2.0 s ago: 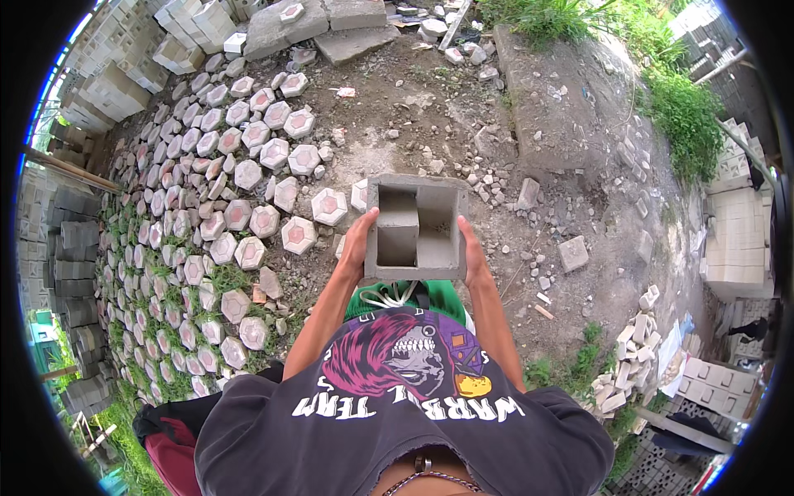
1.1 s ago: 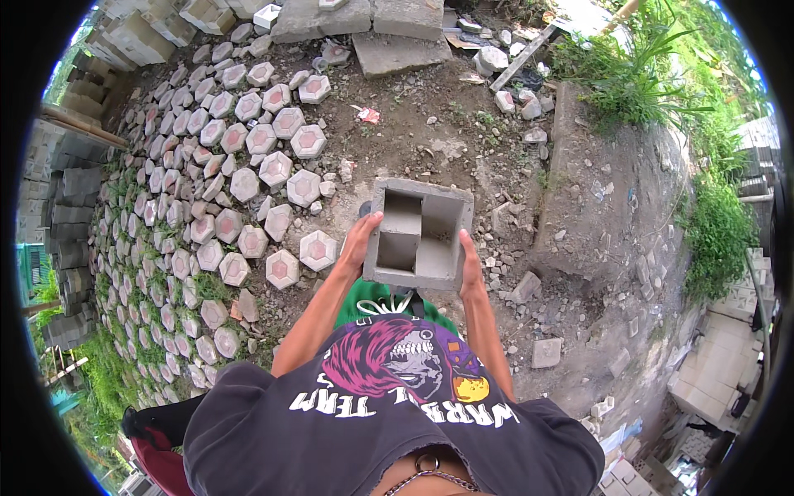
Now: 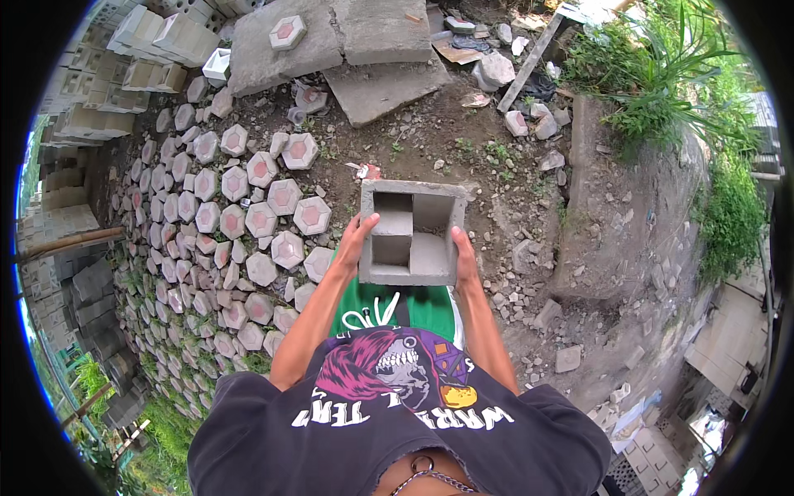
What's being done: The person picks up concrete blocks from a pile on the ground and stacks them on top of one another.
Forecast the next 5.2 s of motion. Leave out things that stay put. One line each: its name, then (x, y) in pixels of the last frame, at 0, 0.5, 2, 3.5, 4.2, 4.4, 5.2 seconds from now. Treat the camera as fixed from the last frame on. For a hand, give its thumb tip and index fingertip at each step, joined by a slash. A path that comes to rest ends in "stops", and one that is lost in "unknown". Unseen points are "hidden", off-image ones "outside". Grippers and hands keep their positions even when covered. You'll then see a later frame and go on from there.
light gray concrete block with square compartments: (412, 232) (396, 173) (393, 158) (391, 153) stops
left hand: (376, 217)/(378, 215) (364, 158)/(370, 165) (381, 153)/(378, 158) (379, 147)/(373, 150) (376, 145)/(368, 143) (375, 145)/(365, 144) (373, 149)/(363, 149)
right hand: (456, 230)/(444, 223) (437, 181)/(435, 179) (414, 160)/(413, 165) (411, 153)/(410, 160) (401, 162)/(407, 161) stops

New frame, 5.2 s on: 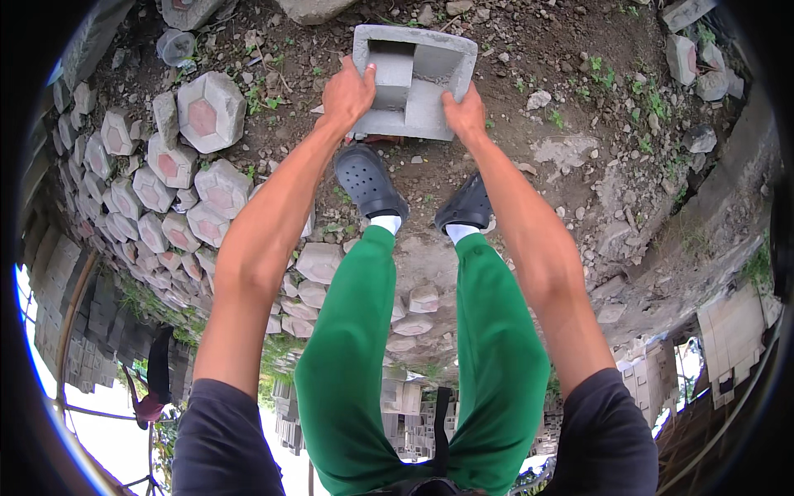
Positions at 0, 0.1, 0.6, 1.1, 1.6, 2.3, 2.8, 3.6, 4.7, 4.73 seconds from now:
left hand: (376, 67)/(347, 64) (373, 66)/(344, 61) (363, 89)/(349, 71) (365, 88)/(353, 72) (375, 143)/(380, 166) (327, 434)/(366, 414) outside (544, 462)/(542, 448) (475, 449)/(474, 440) (473, 448)/(472, 440)
right hand: (444, 93)/(459, 79) (444, 91)/(459, 78) (444, 108)/(464, 93) (447, 108)/(467, 97) (445, 148)/(440, 147) (496, 387)/(479, 374) outside/(540, 495) (508, 460)/(509, 447) (453, 452)/(447, 442) (452, 452)/(446, 441)

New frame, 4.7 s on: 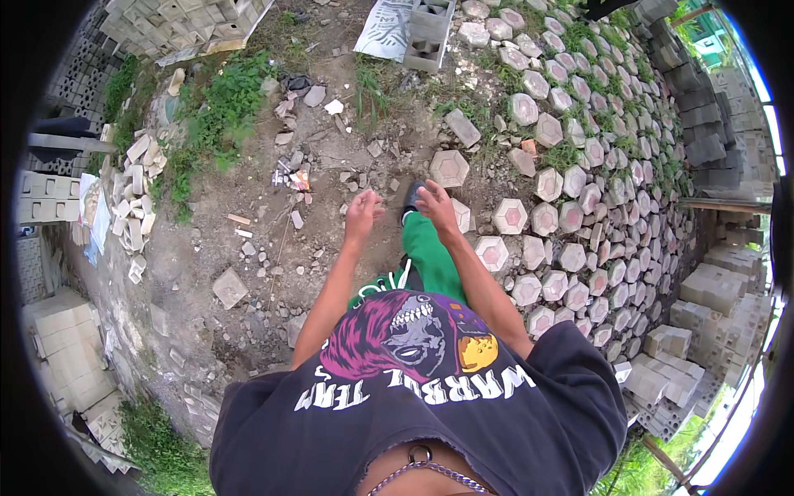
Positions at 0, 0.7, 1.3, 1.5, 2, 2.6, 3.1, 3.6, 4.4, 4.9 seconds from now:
gray concrete block with diamond-shaped divider: (423, 55) (423, 55) (423, 55) (423, 55) (421, 62) (420, 66) (421, 66) (428, 28) (451, 24) (475, 59)
left hand: (371, 193)/(372, 191) (391, 88)/(383, 93) (406, 41)/(400, 49) (405, 49)/(399, 54) (413, 51)/(405, 54) (407, 55)/(403, 57) (406, 62)/(402, 65) (412, 14)/(403, 23) (434, 6)/(433, 14) (469, 33)/(472, 38)
right hand: (422, 189)/(426, 182) (433, 95)/(436, 102) (430, 49)/(434, 58) (434, 52)/(438, 60) (435, 56)/(441, 62) (436, 59)/(438, 62) (436, 67)/(439, 69) (449, 35)/(454, 44) (476, 31)/(487, 47) (494, 79)/(505, 96)

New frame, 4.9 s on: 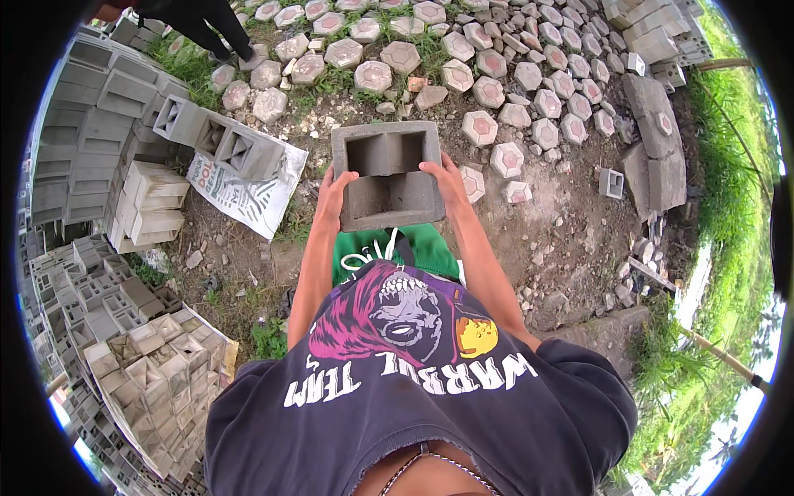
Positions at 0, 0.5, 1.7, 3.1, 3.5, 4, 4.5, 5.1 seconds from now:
gray concrete block with diamond-shaped divider: (388, 174) (489, 203) (570, 266) (659, 240) (674, 228) (674, 211) (656, 194) (618, 189)
left hand: (354, 173)/(346, 159) (464, 186)/(458, 170) (572, 241)/(569, 223) (662, 224)/(655, 211) (675, 215)/(668, 202) (677, 198)/(670, 188) (660, 183)/(654, 175) (621, 176)/(617, 173)
right hand: (422, 164)/(429, 146) (513, 216)/(521, 204) (563, 290)/(560, 288) (655, 258)/(647, 260) (669, 244)/(664, 244) (672, 226)/(667, 229) (657, 207)/(650, 212) (620, 200)/(616, 205)

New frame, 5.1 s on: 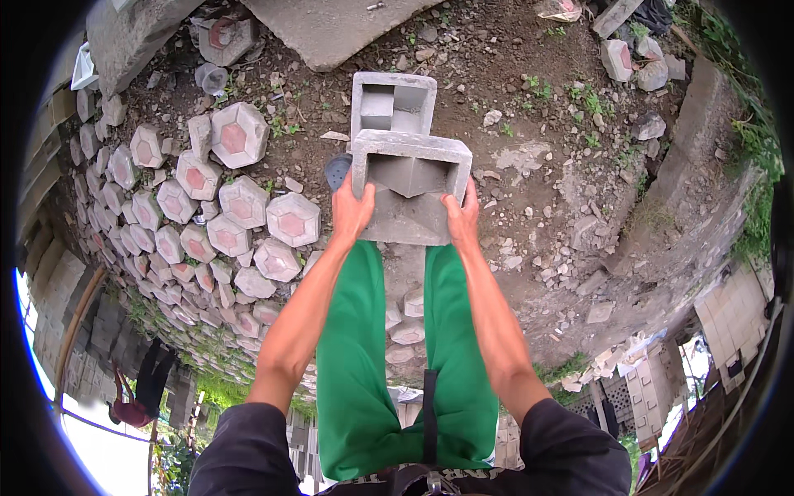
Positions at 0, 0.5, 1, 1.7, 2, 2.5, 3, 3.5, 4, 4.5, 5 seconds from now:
gray concrete block with diamond-shaped divider: (408, 188) (399, 136) (395, 127) stops
left hand: (367, 185)/(359, 168) (365, 130)/(357, 116) (361, 124)/(353, 109) (360, 123)/(346, 107) (361, 123)/(348, 109) (361, 124)/(356, 116) (362, 124)/(359, 115) (361, 125)/(358, 117) (360, 124)/(356, 117) (362, 121)/(356, 115) (360, 131)/(339, 112)
right hand: (443, 196)/(458, 170) (435, 138)/(446, 116) (430, 129)/(439, 108) (428, 127)/(440, 105) (427, 127)/(439, 108) (428, 128)/(436, 110) (429, 127)/(435, 109) (429, 127)/(436, 108) (429, 124)/(438, 103) (428, 125)/(438, 105) (423, 140)/(447, 118)

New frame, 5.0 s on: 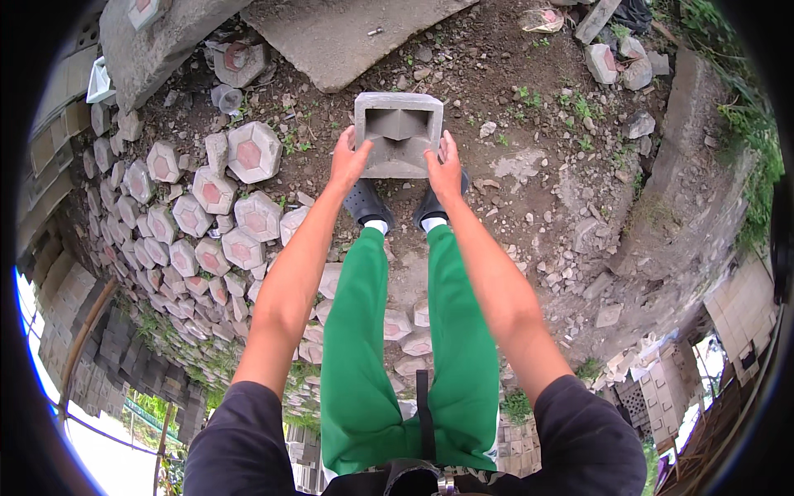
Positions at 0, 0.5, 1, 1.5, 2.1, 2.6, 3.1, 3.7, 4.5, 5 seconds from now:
left hand: (371, 143)/(352, 125) (372, 238)/(383, 237) (471, 408)/(461, 385) (578, 432)/(571, 415) (616, 426)/(603, 421) (637, 415)/(616, 414) (576, 432)/(582, 431) (535, 454)/(532, 449) (483, 465)/(481, 458) (449, 468)/(449, 462)
right hand: (428, 149)/(449, 129) (439, 243)/(453, 211) (519, 399)/(536, 355) (573, 427)/(583, 400) (584, 430)/(588, 414) (576, 436)/(576, 426) (540, 446)/(541, 440) (490, 459)/(490, 453) (456, 466)/(453, 461) (428, 466)/(426, 461)

